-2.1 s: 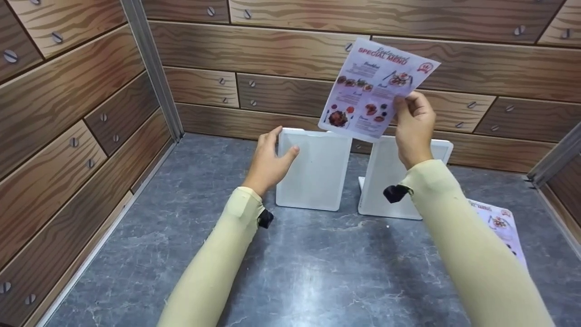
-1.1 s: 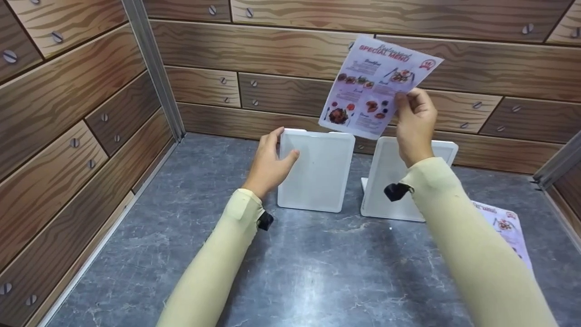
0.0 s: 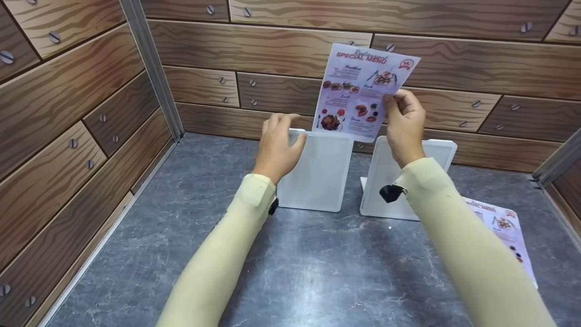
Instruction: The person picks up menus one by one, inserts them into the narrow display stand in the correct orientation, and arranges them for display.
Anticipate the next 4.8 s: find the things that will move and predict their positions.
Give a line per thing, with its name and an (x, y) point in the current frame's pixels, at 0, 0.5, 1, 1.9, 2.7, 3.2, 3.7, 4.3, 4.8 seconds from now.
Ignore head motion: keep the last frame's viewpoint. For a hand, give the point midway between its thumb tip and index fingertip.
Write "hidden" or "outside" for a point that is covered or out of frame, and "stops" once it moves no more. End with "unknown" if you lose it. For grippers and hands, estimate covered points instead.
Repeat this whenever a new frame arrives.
purple special menu sheet: (361, 94) (355, 93) (347, 92) (337, 87) (328, 101) (321, 121) (324, 124) (319, 125) (316, 133)
left hand: (309, 131) (317, 133) (309, 133) (303, 123) (302, 113) (298, 126) (299, 122) (297, 121) (295, 127)
right hand: (390, 99) (384, 99) (376, 100) (368, 100) (361, 109) (360, 122) (354, 119) (357, 118) (354, 125)

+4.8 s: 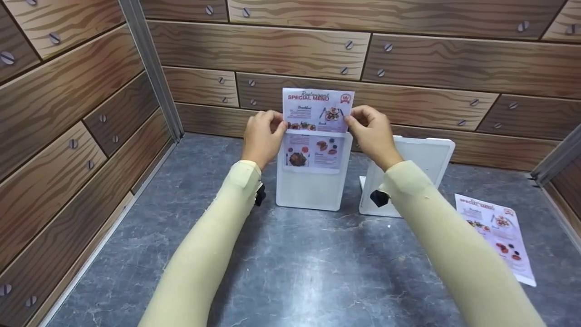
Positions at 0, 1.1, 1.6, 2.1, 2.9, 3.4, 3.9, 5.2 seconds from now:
purple special menu sheet: (315, 133) (315, 142) (314, 149) (314, 150) (312, 158) (313, 161) (312, 163) (311, 166)
right hand: (353, 125) (353, 126) (351, 133) (353, 128) (351, 136) (352, 133) (351, 133) (351, 137)

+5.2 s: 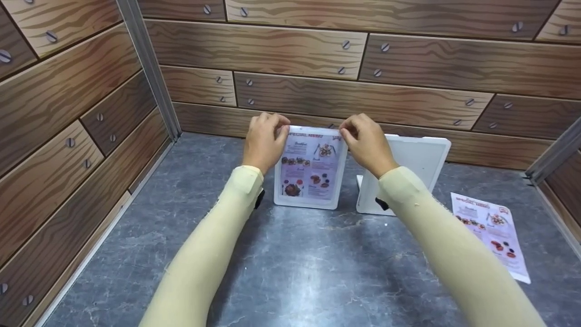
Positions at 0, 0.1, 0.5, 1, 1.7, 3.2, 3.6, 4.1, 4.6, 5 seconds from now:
purple special menu sheet: (309, 165) (309, 165) (309, 167) (309, 167) (310, 169) (310, 169) (309, 168) (296, 166) (286, 165) (281, 165)
white display stand: (309, 168) (309, 168) (309, 168) (309, 168) (309, 168) (309, 168) (309, 168) (296, 166) (286, 165) (281, 165)
left hand: (297, 131) (298, 132) (296, 135) (297, 136) (299, 166) (285, 181) (289, 180) (275, 177) (264, 176) (260, 175)
right hand: (348, 136) (348, 136) (348, 138) (349, 141) (386, 176) (406, 205) (405, 207) stops

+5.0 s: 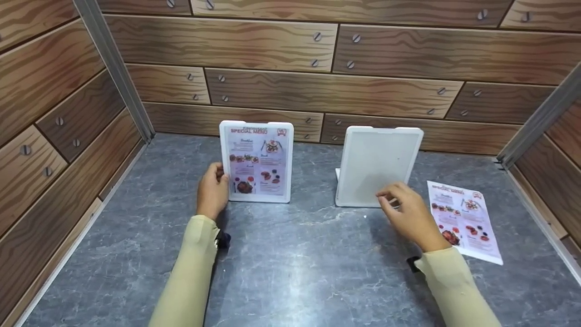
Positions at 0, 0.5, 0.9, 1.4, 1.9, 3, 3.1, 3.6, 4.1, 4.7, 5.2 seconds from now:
white display stand: (378, 167) (378, 167) (378, 167) (378, 168) (374, 169) (349, 170) stops
purple special menu sheet: (463, 220) (463, 220) (463, 220) (463, 220) (463, 220) (463, 220) (463, 220) (463, 220) (463, 220) (433, 208) (423, 209)
left hand: (237, 174) (277, 168) (345, 194) (352, 198) (348, 199) (327, 192) (326, 192) (331, 196) (345, 217) (345, 223) (344, 224)
right hand: (385, 200) (408, 186) (412, 189) (406, 191) (402, 192) (379, 198) (378, 198) (384, 203) (416, 218) (397, 219) (405, 220)

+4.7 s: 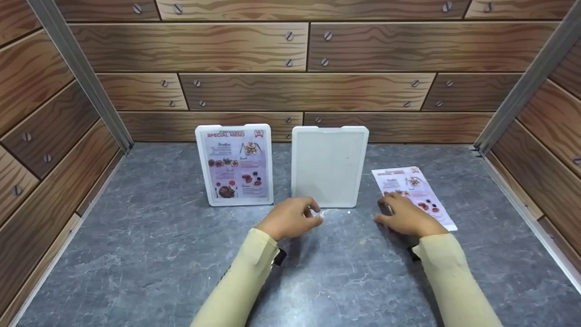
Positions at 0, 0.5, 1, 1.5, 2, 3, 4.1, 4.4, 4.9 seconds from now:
purple special menu sheet: (413, 199) (404, 200) (402, 203) (401, 204) (405, 204) (404, 204) (401, 200) (406, 194) (415, 184)
left hand: (328, 219) (328, 221) (329, 222) (330, 226) (332, 230) (331, 231) (332, 227) (333, 227) (329, 217)
right hand: (381, 213) (388, 213) (405, 207) (419, 208) (425, 207) (428, 209) (429, 200) (435, 194) (444, 183)

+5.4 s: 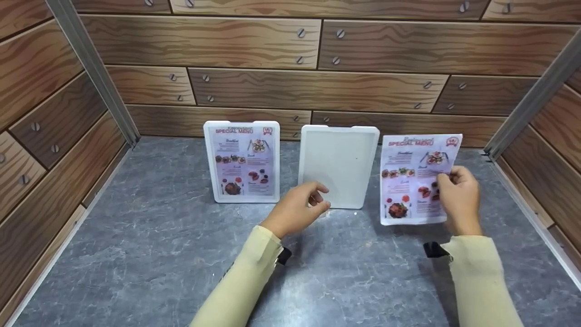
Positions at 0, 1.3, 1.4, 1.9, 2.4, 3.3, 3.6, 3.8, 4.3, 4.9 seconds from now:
purple special menu sheet: (418, 181) (342, 199) (342, 197) (336, 191) (332, 187) (334, 177) (338, 176) (342, 169) (338, 167) (333, 167)
left hand: (337, 201) (324, 197) (322, 197) (317, 195) (313, 189) (314, 188) (317, 189) (318, 196) (314, 194) (313, 178)
right hand: (442, 179) (374, 194) (374, 193) (368, 195) (362, 184) (362, 182) (365, 178) (368, 176) (363, 179) (364, 178)

